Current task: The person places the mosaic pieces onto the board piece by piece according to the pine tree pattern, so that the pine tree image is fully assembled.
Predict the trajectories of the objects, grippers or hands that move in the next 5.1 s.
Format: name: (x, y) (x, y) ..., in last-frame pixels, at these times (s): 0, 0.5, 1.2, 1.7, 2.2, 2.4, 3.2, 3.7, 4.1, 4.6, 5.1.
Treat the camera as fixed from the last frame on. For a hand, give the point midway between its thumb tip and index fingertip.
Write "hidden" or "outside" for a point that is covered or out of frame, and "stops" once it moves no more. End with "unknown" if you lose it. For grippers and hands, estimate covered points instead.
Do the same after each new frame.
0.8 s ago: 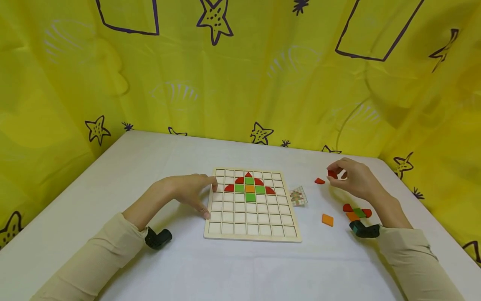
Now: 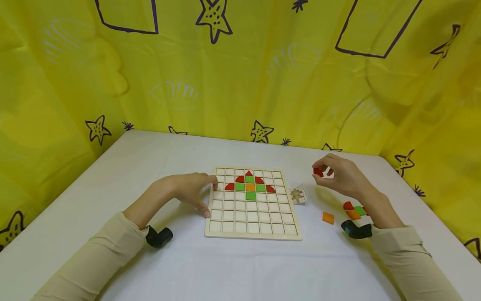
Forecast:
red quarter-circle mosaic tile: (318, 172) (305, 176) (284, 188) (271, 194) (263, 195) stops
right hand: (318, 176) (306, 180) (285, 192) (271, 199) (263, 201) (262, 201) (290, 195) (313, 195) (331, 198) (348, 204) (353, 208)

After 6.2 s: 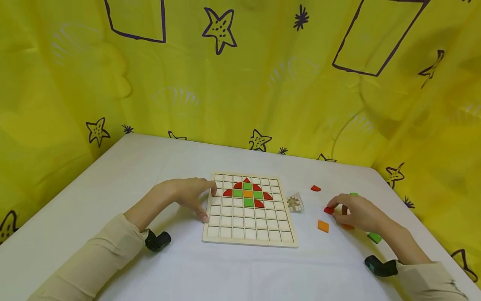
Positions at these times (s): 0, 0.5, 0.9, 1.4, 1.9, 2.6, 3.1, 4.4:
red quarter-circle mosaic tile: (329, 210) (318, 203) (306, 197) (290, 194) (274, 195) (250, 199) (240, 202) (239, 202)
right hand: (335, 215) (325, 209) (314, 203) (297, 199) (281, 199) (256, 204) (245, 205) (266, 209)

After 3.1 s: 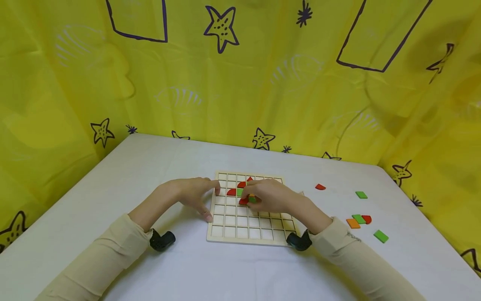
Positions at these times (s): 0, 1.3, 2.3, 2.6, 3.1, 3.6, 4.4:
right hand: (249, 205) (270, 209) (311, 206) (323, 213) (334, 222) (329, 225) (326, 224)

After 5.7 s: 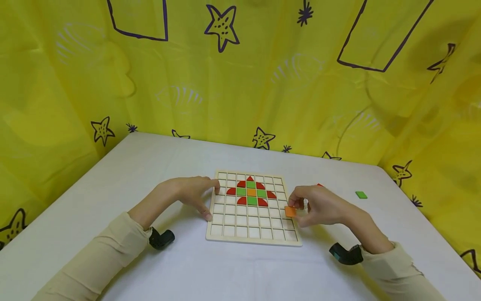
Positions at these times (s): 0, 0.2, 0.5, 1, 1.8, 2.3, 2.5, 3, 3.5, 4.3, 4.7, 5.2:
orange square mosaic tile: (290, 212) (284, 211) (274, 211) (258, 210) (253, 211) stops
right hand: (298, 214) (291, 214) (280, 214) (265, 213) (259, 213) (267, 214) (274, 214) (297, 210) (314, 209) (337, 215) (351, 218) (363, 222)

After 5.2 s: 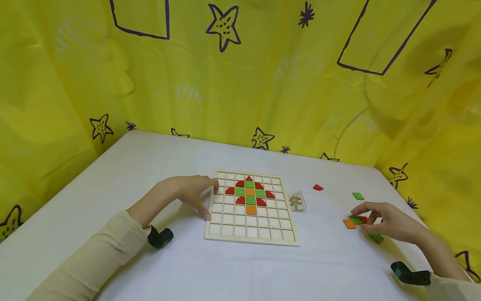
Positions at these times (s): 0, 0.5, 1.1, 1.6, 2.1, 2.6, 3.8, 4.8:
green square mosaic tile: (356, 220) (354, 218) (348, 215) (332, 210) (316, 208) (298, 207) (266, 213) (263, 211)
right hand: (360, 223) (358, 223) (352, 219) (336, 214) (320, 211) (302, 210) (270, 216) (282, 210)

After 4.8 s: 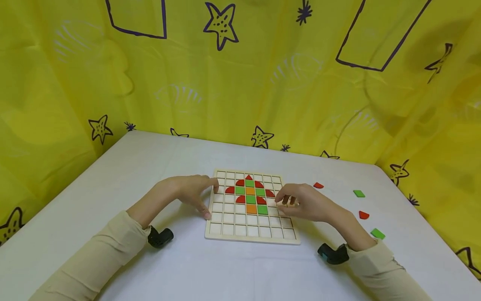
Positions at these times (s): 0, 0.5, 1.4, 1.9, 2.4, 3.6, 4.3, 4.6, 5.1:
green square mosaic tile: (359, 193) (359, 193) hidden hidden hidden (358, 195) (354, 193) (350, 187) (338, 182)
right hand: (282, 209) (302, 197) (332, 185) (345, 184) (357, 187) (362, 195) (359, 195) (353, 190) (342, 185)

